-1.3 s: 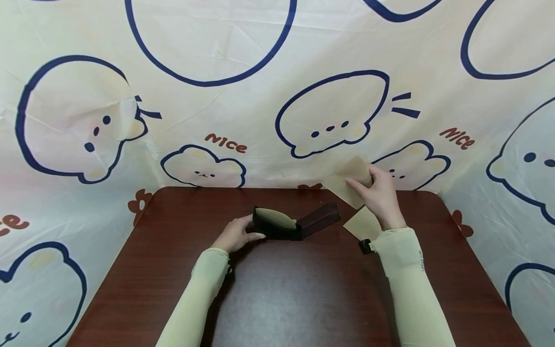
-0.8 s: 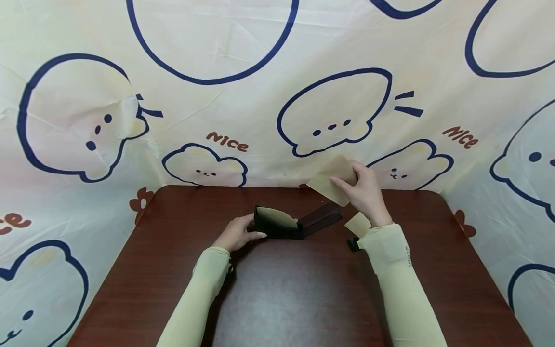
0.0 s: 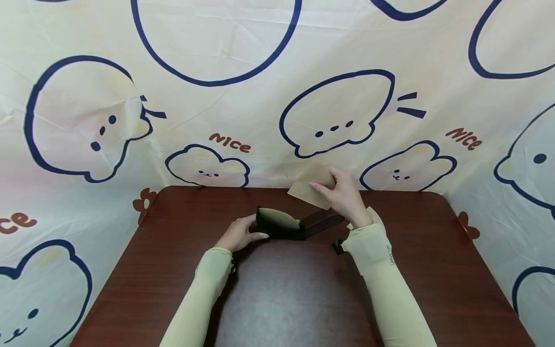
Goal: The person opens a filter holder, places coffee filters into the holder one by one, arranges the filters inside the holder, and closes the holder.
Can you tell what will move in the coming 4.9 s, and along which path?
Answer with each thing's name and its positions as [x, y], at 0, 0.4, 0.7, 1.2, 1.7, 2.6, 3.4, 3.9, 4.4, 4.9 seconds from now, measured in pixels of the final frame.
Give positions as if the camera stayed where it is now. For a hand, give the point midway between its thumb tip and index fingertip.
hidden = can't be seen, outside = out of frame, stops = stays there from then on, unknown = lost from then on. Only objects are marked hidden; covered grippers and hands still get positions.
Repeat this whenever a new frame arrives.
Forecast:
brown paper coffee filter: [312, 185] [300, 190] [292, 194] [283, 200] [277, 205] [272, 210] stops
right hand: [307, 181] [294, 184] [287, 188] [277, 194] [270, 202] [267, 211] [265, 211] [266, 215] [266, 213] [271, 208]

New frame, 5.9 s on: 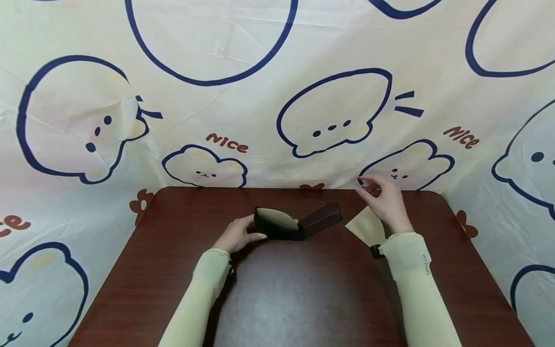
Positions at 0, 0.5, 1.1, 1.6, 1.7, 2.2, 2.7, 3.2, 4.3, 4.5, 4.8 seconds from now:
brown paper coffee filter: [367, 227] [367, 227] [366, 229] [366, 227] [367, 225] [367, 225] [372, 206] [373, 191] [326, 180] [317, 183] [306, 187]
right hand: [352, 184] [361, 205] [360, 218] [362, 222] [362, 222] [367, 216] [372, 198] [375, 180] [323, 171] [316, 175] [303, 180]

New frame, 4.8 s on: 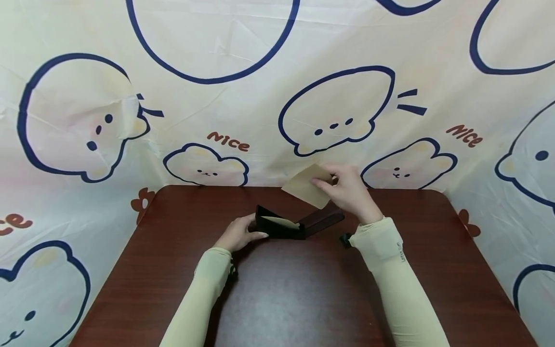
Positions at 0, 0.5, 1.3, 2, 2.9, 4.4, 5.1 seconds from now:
brown paper coffee filter: [308, 186] [296, 196] [283, 202] [278, 208] [274, 209] [270, 212] [271, 213]
right hand: [304, 179] [292, 191] [279, 197] [273, 204] [269, 209] stops

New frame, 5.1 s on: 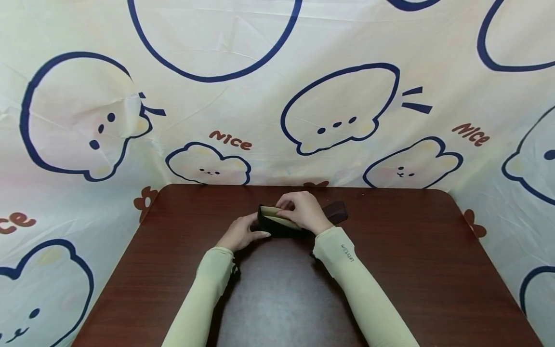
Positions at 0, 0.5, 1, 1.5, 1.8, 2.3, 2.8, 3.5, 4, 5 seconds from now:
dark filter holder with hinged lid: [282, 227] [282, 227] [283, 226] [283, 227] [283, 226] [283, 226] [284, 226] [284, 226] [283, 226] [274, 219]
right hand: [271, 211] [275, 208] [287, 212] [311, 204] [322, 203] [329, 210] [326, 209] [301, 203] [279, 204] [258, 210]

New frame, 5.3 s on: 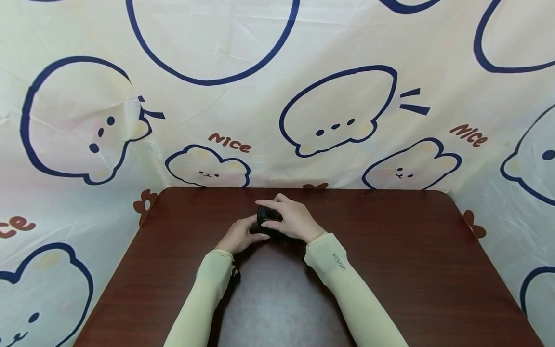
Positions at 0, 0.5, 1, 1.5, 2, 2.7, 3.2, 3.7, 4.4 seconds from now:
dark filter holder with hinged lid: [272, 221] [272, 221] [274, 220] [275, 220] [289, 220] [309, 224] stops
left hand: [264, 228] [264, 228] [264, 227] [261, 224] [270, 223] [298, 226] [302, 229] stops
right hand: [254, 213] [254, 213] [257, 212] [265, 216] [278, 209] [294, 198] [301, 198] stops

